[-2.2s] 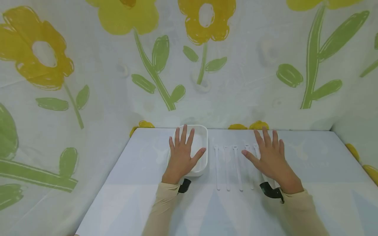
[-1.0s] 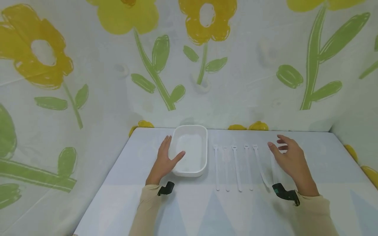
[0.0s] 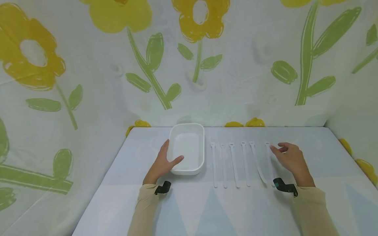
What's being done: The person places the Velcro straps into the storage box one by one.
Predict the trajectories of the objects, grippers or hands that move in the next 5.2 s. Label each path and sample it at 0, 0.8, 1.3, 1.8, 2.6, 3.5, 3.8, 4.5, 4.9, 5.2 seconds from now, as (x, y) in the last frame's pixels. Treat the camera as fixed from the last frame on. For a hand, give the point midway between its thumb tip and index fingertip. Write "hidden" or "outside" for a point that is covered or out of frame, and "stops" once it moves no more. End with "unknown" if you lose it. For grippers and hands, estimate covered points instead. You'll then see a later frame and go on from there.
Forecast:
white Velcro strap: (270, 164) (270, 164) (271, 163) (269, 163) (269, 163) (272, 161) (273, 159) (273, 154) (271, 153) (269, 152)
right hand: (276, 147) (272, 155) (272, 158) (272, 160) (272, 162) (275, 156) (276, 154) (276, 150) (275, 148) (272, 147)

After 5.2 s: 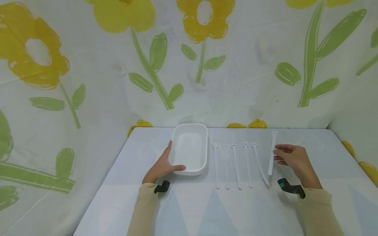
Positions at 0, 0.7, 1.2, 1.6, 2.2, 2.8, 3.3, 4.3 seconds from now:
white Velcro strap: (272, 153) (269, 152) (262, 151) (253, 148) (241, 146) (227, 142) (217, 139) (199, 138)
right hand: (275, 148) (270, 146) (263, 145) (253, 142) (242, 140) (228, 137) (217, 134) (199, 133)

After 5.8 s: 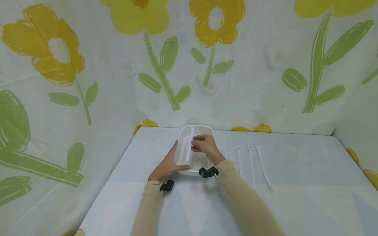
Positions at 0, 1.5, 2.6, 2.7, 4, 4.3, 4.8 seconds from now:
right hand: (191, 141) (187, 144) (186, 146) stops

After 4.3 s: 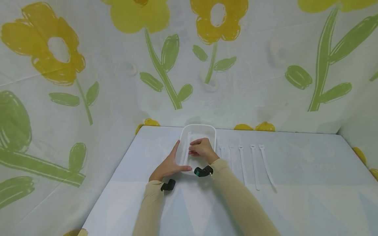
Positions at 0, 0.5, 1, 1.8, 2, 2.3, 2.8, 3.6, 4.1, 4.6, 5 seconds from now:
right hand: (188, 147) (188, 147) (188, 148) (193, 134) (200, 131) (211, 129) (238, 130) (262, 134) (273, 139) (275, 144) (273, 148)

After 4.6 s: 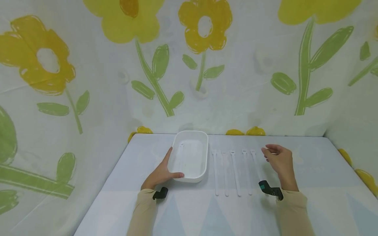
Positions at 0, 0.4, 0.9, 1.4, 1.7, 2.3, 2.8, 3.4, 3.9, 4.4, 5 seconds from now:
right hand: (264, 148) (263, 152) (260, 158) (258, 160) (258, 162) (257, 164) stops

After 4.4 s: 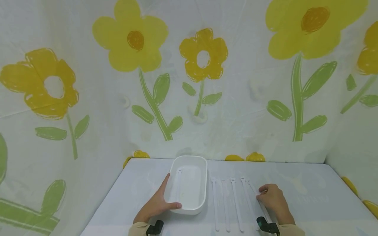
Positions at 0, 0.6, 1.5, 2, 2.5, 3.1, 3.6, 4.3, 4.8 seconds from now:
white Velcro strap: (259, 200) (260, 199) (258, 194) (256, 193) (255, 190) (251, 188) (248, 187) (243, 179) (233, 173)
right hand: (259, 197) (260, 196) (260, 188) (259, 188) (257, 187) (253, 186) (251, 184) (244, 176) (234, 169)

